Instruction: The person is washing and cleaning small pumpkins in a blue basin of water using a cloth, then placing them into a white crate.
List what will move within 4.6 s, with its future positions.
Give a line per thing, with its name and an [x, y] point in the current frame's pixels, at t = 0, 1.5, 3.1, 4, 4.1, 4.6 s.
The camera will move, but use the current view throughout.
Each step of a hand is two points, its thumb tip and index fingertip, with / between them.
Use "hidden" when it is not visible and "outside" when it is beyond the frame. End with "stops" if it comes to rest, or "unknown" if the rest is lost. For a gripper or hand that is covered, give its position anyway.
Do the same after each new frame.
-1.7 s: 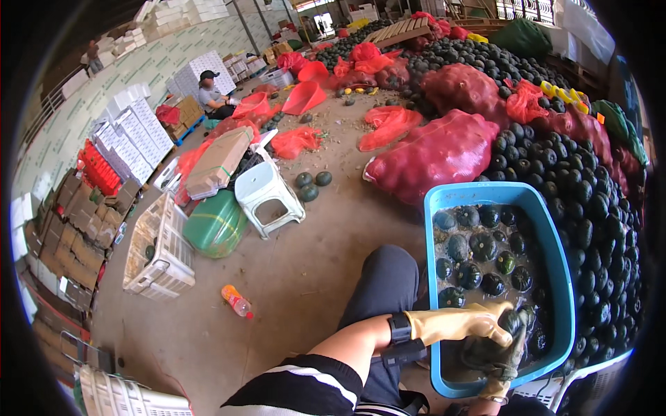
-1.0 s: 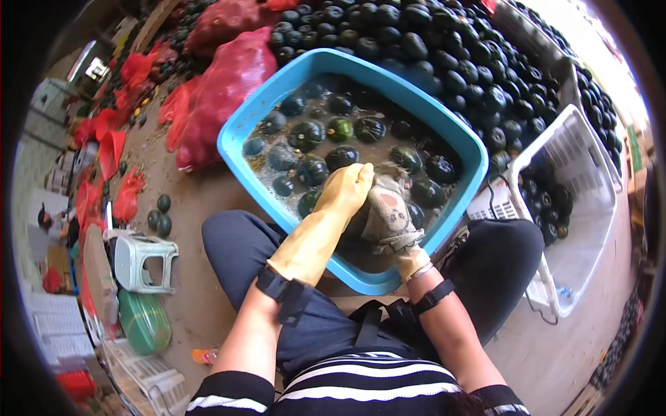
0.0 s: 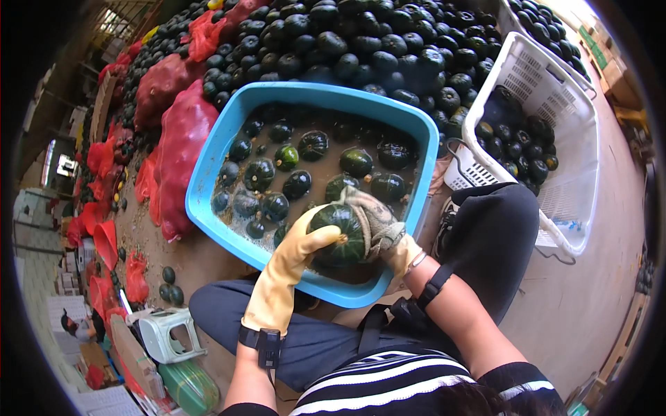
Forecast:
grey patterned cloth: [377, 222] [384, 213] [384, 206] [381, 215] [384, 217] [355, 228]
dark green pumpkin: [337, 234] [352, 204] [353, 208] [350, 233] [347, 230] [457, 111]
left hand: [336, 231]/[350, 214] [349, 206]/[339, 173] [377, 214]/[351, 181] [347, 212]/[359, 199] [330, 200]/[360, 202] [401, 72]/[419, 86]
right hand: [347, 217]/[346, 204] [349, 202]/[344, 200] [366, 194]/[370, 196] [350, 202]/[354, 202] [352, 200]/[356, 201] [357, 196]/[345, 200]

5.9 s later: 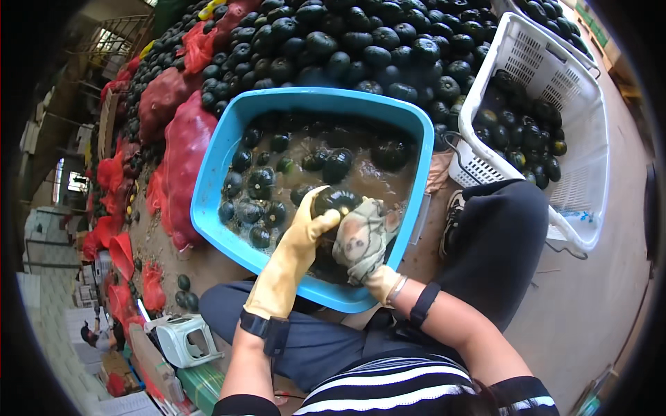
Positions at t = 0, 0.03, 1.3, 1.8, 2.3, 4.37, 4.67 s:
grey patterned cloth: [363, 238] [361, 236] [368, 230] [398, 209] [368, 228] [385, 228] [397, 205]
dark green pumpkin: [335, 209] [330, 211] [333, 240] [355, 210] [321, 80] hidden hidden
dark green pumpkin: hidden hidden hidden hidden hidden [349, 238] [360, 211]
left hand: [334, 212]/[332, 187] [336, 218]/[330, 191] [325, 199]/[343, 199] [365, 233]/[332, 189] [285, 98]/[323, 92] [334, 192]/[355, 197] [364, 224]/[347, 191]
right hand: [337, 226]/[337, 218] [332, 226]/[333, 220] [342, 241]/[332, 216] [358, 192]/[365, 193] [364, 207]/[352, 213] [351, 229]/[347, 199] [367, 184]/[360, 190]

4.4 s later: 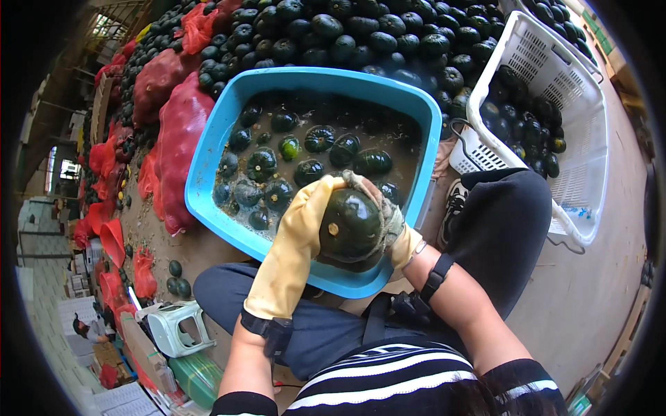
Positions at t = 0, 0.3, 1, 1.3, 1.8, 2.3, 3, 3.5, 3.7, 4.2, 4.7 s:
grey patterned cloth: [385, 213] [396, 191] [361, 221] [368, 220] [380, 204] [373, 208] [365, 222] [384, 195] [381, 201] [367, 214] [373, 212]
dark green pumpkin: [349, 224] [359, 196] hidden hidden hidden hidden hidden hidden hidden hidden hidden
dark green pumpkin: hidden hidden hidden [358, 157] [339, 210] [336, 220] [333, 234] [351, 199] [331, 202] [333, 241] hidden
left hand: [334, 176]/[356, 181] [365, 209]/[347, 175] [384, 167]/[386, 141] [366, 156]/[356, 136] [341, 201]/[340, 170] [341, 221]/[334, 187] [331, 173]/[333, 201] [365, 215]/[346, 177] [301, 192]/[341, 185] [327, 202]/[346, 212] [386, 135]/[375, 113]
right hand: [350, 215]/[347, 184] [366, 169]/[359, 176] [354, 225]/[344, 215] [348, 211]/[343, 201] [348, 184]/[340, 187] [343, 209]/[345, 199] [336, 224]/[325, 198] [368, 171]/[362, 169] [352, 185]/[353, 173] [339, 215]/[340, 206] [354, 200]/[364, 193]

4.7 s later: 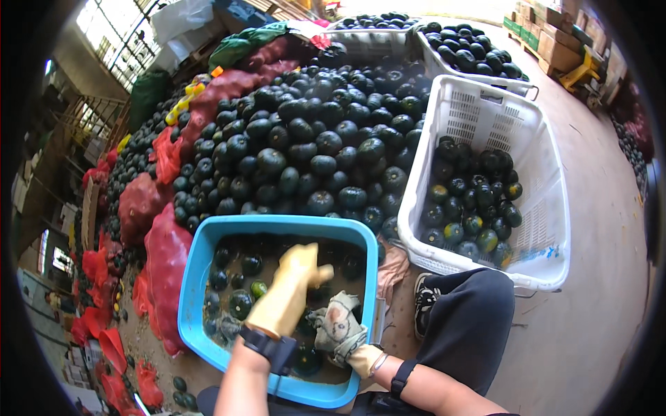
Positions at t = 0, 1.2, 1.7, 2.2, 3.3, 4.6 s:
grey patterned cloth: [338, 327] [332, 321] [324, 330] [327, 343] [311, 342] [325, 342]
dark green pumpkin: hidden [298, 324] [292, 344] [304, 346] [360, 239] hidden
left hand: [322, 267]/[308, 248] [318, 344]/[268, 309] [288, 344]/[287, 320] [273, 312]/[287, 308] [305, 230]/[309, 201] [307, 344]/[285, 308]
right hand: [317, 321]/[325, 312] [302, 313]/[301, 301] [299, 330]/[298, 323] [295, 355]/[290, 321] [301, 315]/[293, 316] [301, 326]/[288, 319]

